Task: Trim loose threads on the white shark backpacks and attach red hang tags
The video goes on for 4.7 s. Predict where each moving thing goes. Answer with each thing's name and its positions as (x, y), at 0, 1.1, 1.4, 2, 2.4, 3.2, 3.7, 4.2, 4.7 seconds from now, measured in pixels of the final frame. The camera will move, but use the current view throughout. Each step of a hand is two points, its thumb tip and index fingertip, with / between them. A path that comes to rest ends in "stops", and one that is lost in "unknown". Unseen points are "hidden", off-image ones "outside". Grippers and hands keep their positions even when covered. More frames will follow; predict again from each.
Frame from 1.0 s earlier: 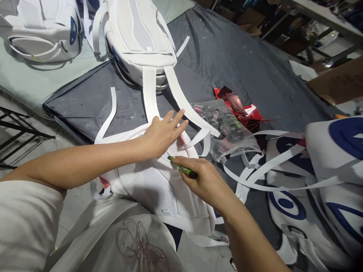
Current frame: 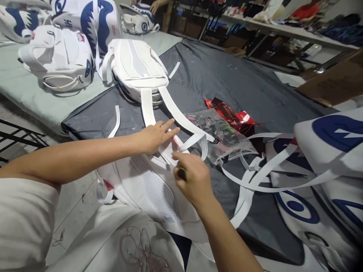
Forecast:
white shark backpack: (154, 189) (157, 184) (155, 180) (156, 178) (149, 180) (147, 177) (151, 175) (158, 172) (162, 172)
green pen-shaped thread trimmer: (181, 173) (159, 144) (157, 146) (186, 155) (163, 154) (160, 155) (160, 157) (239, 161) hidden
left hand: (155, 147)/(177, 130) (148, 142)/(160, 119) (148, 142)/(160, 119) (148, 142)/(160, 119) (149, 141)/(160, 119) (148, 142)/(160, 120) (148, 141)/(160, 121) (149, 135)/(156, 120) (150, 137)/(157, 120)
right hand: (178, 165)/(168, 159) (156, 144)/(160, 143) (156, 145)/(159, 144) (176, 147)/(177, 148) (158, 154)/(156, 149) (157, 156)/(152, 150) (154, 157)/(150, 151) (238, 160)/(233, 153) (216, 160)/(220, 160)

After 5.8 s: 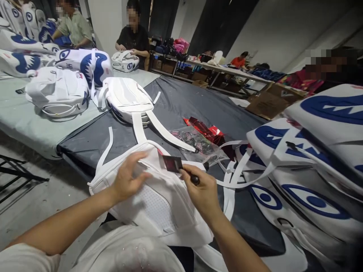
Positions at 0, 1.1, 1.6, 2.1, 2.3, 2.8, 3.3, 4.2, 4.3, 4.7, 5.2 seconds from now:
white shark backpack: (153, 196) (144, 193) (160, 191) outside outside outside stops
green pen-shaped thread trimmer: (193, 178) (199, 191) hidden hidden hidden (329, 175) (208, 167) (211, 167) stops
clear plastic bag of small packets: (197, 144) (197, 144) (197, 144) (197, 144) (199, 144) (175, 158) (178, 161) stops
bunch of red hang tags: (205, 130) (205, 130) (205, 130) (205, 130) (205, 130) (205, 130) (209, 140) (209, 140) (209, 139) (202, 143) (210, 137)
red hang tag with barcode label: hidden hidden hidden hidden hidden hidden hidden hidden hidden (246, 162) (285, 195)
left hand: (150, 170)/(146, 156) (129, 163)/(126, 157) unknown
right hand: (179, 171)/(174, 169) (170, 179)/(167, 181) (256, 265)/(253, 262) unknown

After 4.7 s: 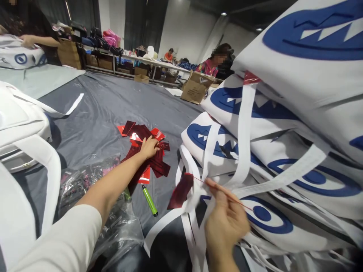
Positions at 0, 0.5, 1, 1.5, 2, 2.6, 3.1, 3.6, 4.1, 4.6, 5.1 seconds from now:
bunch of red hang tags: (145, 153) (143, 153) (124, 220) (116, 202) stops
red hang tag with barcode label: (181, 191) (234, 261) outside outside outside outside outside outside outside outside outside
left hand: (159, 149)/(159, 142) (140, 112)/(142, 120) (139, 201)/(139, 199) outside (232, 257)/(238, 262) (240, 251)/(247, 258) (249, 260)/(237, 243) (251, 263)/(247, 258) (247, 266)/(248, 267) (237, 258)/(241, 262) (237, 261)/(235, 264)
right hand: (218, 190)/(212, 184) outside outside outside (248, 266)/(238, 244) (253, 260)/(244, 251) (282, 270)/(270, 265) (268, 270)/(255, 259) (265, 267)/(254, 263) (250, 266)/(243, 267) (243, 262)/(238, 268)

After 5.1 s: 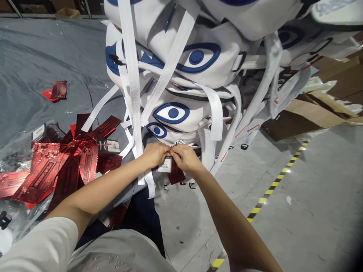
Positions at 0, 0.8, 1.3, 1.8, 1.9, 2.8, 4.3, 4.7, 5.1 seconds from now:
right hand: (172, 152)/(171, 157) (173, 152)/(172, 157) (172, 152)/(171, 156) (172, 152)/(171, 155) (172, 152)/(171, 156) (171, 153)/(170, 156) (170, 148)/(174, 147) stops

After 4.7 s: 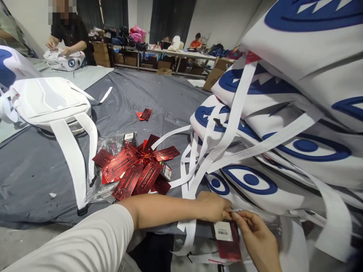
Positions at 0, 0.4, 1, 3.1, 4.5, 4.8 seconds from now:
red hang tag with barcode label: hidden hidden hidden hidden (271, 231) (246, 214)
left hand: (235, 221)/(228, 215) (235, 220)/(229, 213) (233, 217)/(228, 215) (188, 134)/(196, 132) (308, 259)/(324, 227) (272, 206)/(271, 201)
right hand: (233, 212)/(235, 213) (233, 210)/(236, 213) (232, 210)/(237, 213) (290, 220)/(301, 215) outside/(345, 232) (309, 229)/(288, 214)

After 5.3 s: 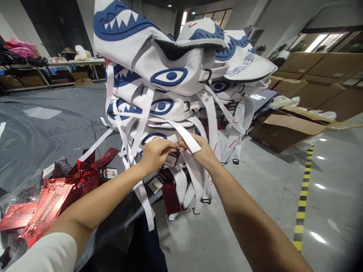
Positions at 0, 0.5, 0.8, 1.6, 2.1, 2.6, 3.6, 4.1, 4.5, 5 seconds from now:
red hang tag with barcode label: (171, 158) (171, 159) (170, 160) (167, 161) (171, 162) (171, 159) (174, 168) (168, 168) stops
left hand: (175, 147)/(176, 149) (166, 153)/(170, 154) (165, 154)/(170, 154) (167, 155)/(168, 154) (166, 155)/(168, 157) (172, 155)/(171, 153) (173, 155)/(175, 154) unknown
right hand: (177, 143)/(178, 143) (177, 150)/(173, 155) (178, 151)/(174, 155) (177, 154)/(172, 154) (181, 153)/(174, 153) (179, 151)/(174, 148) (175, 152)/(180, 151) (171, 154)/(175, 151) (172, 155)/(174, 152) (170, 155)/(175, 152)

